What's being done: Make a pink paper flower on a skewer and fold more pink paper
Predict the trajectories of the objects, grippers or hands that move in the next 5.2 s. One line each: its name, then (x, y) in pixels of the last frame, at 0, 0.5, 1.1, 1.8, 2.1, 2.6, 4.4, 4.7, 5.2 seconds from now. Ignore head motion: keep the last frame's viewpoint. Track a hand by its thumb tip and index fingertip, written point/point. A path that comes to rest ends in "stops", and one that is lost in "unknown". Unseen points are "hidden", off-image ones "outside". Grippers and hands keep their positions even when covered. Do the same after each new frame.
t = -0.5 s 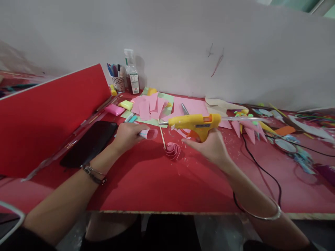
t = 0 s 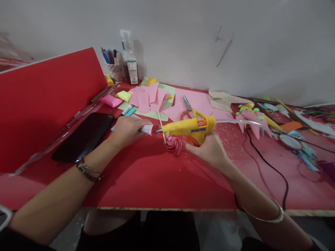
left hand: (149, 129)/(150, 127) (147, 130)/(150, 126) (146, 133)/(148, 131) (156, 139)/(146, 142) (158, 140)/(145, 145) (158, 140)/(144, 147) unknown
right hand: (183, 140)/(183, 131) (186, 142)/(186, 143) (190, 141)/(184, 125) (191, 139)/(186, 133) (190, 138)/(188, 134) (191, 138)/(187, 135) (179, 143)/(184, 128) (178, 143)/(185, 126) (177, 143)/(182, 131)

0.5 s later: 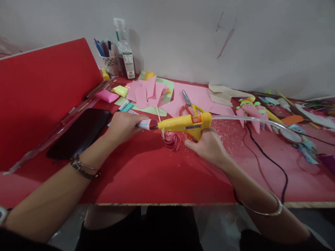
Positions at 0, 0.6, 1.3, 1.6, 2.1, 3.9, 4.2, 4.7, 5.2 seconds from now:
left hand: (145, 125)/(148, 122) (144, 129)/(146, 126) (155, 134)/(144, 138) (156, 135)/(143, 141) (156, 136)/(142, 143) unknown
right hand: (185, 137)/(185, 138) (189, 136)/(183, 119) (190, 134)/(185, 128) (189, 133)/(187, 129) (190, 133)/(186, 130) (177, 138)/(183, 122) (177, 138)/(183, 120) (176, 138)/(181, 126) (184, 139)/(182, 134)

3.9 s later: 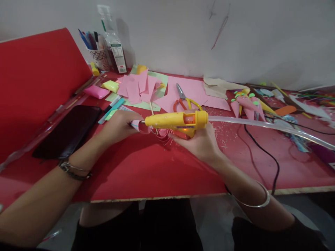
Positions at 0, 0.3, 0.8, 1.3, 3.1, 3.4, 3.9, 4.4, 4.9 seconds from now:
pink checked paper cone: hidden (138, 122) (138, 117) (137, 118) hidden (139, 121) (137, 118) (138, 113) (141, 113)
yellow hot glue gun: (180, 121) (180, 120) (180, 117) (180, 117) (181, 119) (179, 120) (189, 111) (220, 96) (240, 120)
right hand: (169, 132)/(175, 116) (169, 132)/(175, 113) (168, 132)/(173, 120) (177, 133)/(175, 128) (178, 129)/(179, 116) (178, 133)/(176, 120) (184, 126)/(183, 124) (205, 111)/(208, 111) (232, 127)/(232, 125)

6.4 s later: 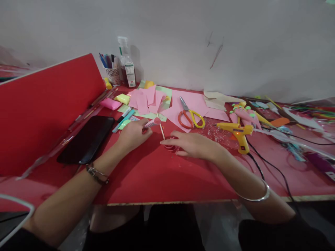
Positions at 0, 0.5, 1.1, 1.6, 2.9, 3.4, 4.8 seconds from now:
pink rolled paper flower: (171, 146) (171, 149) (168, 152) (168, 149) (181, 133) (180, 123) (179, 131)
pink checked paper cone: (152, 123) (152, 123) (152, 124) (152, 124) (154, 126) (162, 134) (165, 139)
left hand: (148, 129)/(146, 132) (148, 130)/(147, 132) (148, 130)/(147, 132) (148, 130)/(146, 133) (151, 131)/(149, 135) (161, 139)/(161, 143) (170, 145)/(164, 141)
right hand: (177, 152)/(161, 143) (179, 150)/(169, 153) (172, 159)/(160, 152) (170, 156)/(166, 151) (179, 136)/(175, 133) (181, 123)/(178, 121) (181, 131)/(182, 124)

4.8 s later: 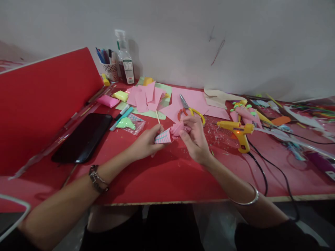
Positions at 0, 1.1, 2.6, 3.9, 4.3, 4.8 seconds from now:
pink rolled paper flower: (178, 130) (177, 135) (178, 136) (177, 136) (176, 135) (174, 136)
left hand: (169, 144)/(163, 140) (170, 144)/(167, 142) (170, 145)/(169, 145) (165, 143)/(160, 145) (168, 143)/(159, 142) (162, 140)/(164, 140)
right hand: (181, 130)/(182, 122) (174, 138)/(173, 134) (175, 141)/(174, 138) (173, 141)/(172, 135) (173, 138)/(171, 134) (172, 142)/(169, 132)

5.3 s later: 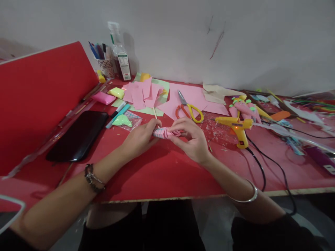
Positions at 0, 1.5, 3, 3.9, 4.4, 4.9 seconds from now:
pink rolled paper flower: (170, 133) (164, 134) (165, 145) (165, 137) (164, 134) (166, 128)
pink checked paper cone: (160, 133) (156, 135) (167, 137) (171, 134) (170, 133) (173, 130)
left hand: (157, 135)/(160, 129) (161, 139)/(164, 127) (172, 160)/(170, 133) (165, 138)/(159, 141) (164, 136)/(159, 140) (160, 129)/(161, 126)
right hand: (169, 136)/(167, 134) (169, 140)/(166, 139) (167, 141)/(160, 140) (173, 135)/(167, 134) (171, 136)/(166, 135) (171, 133)/(170, 135)

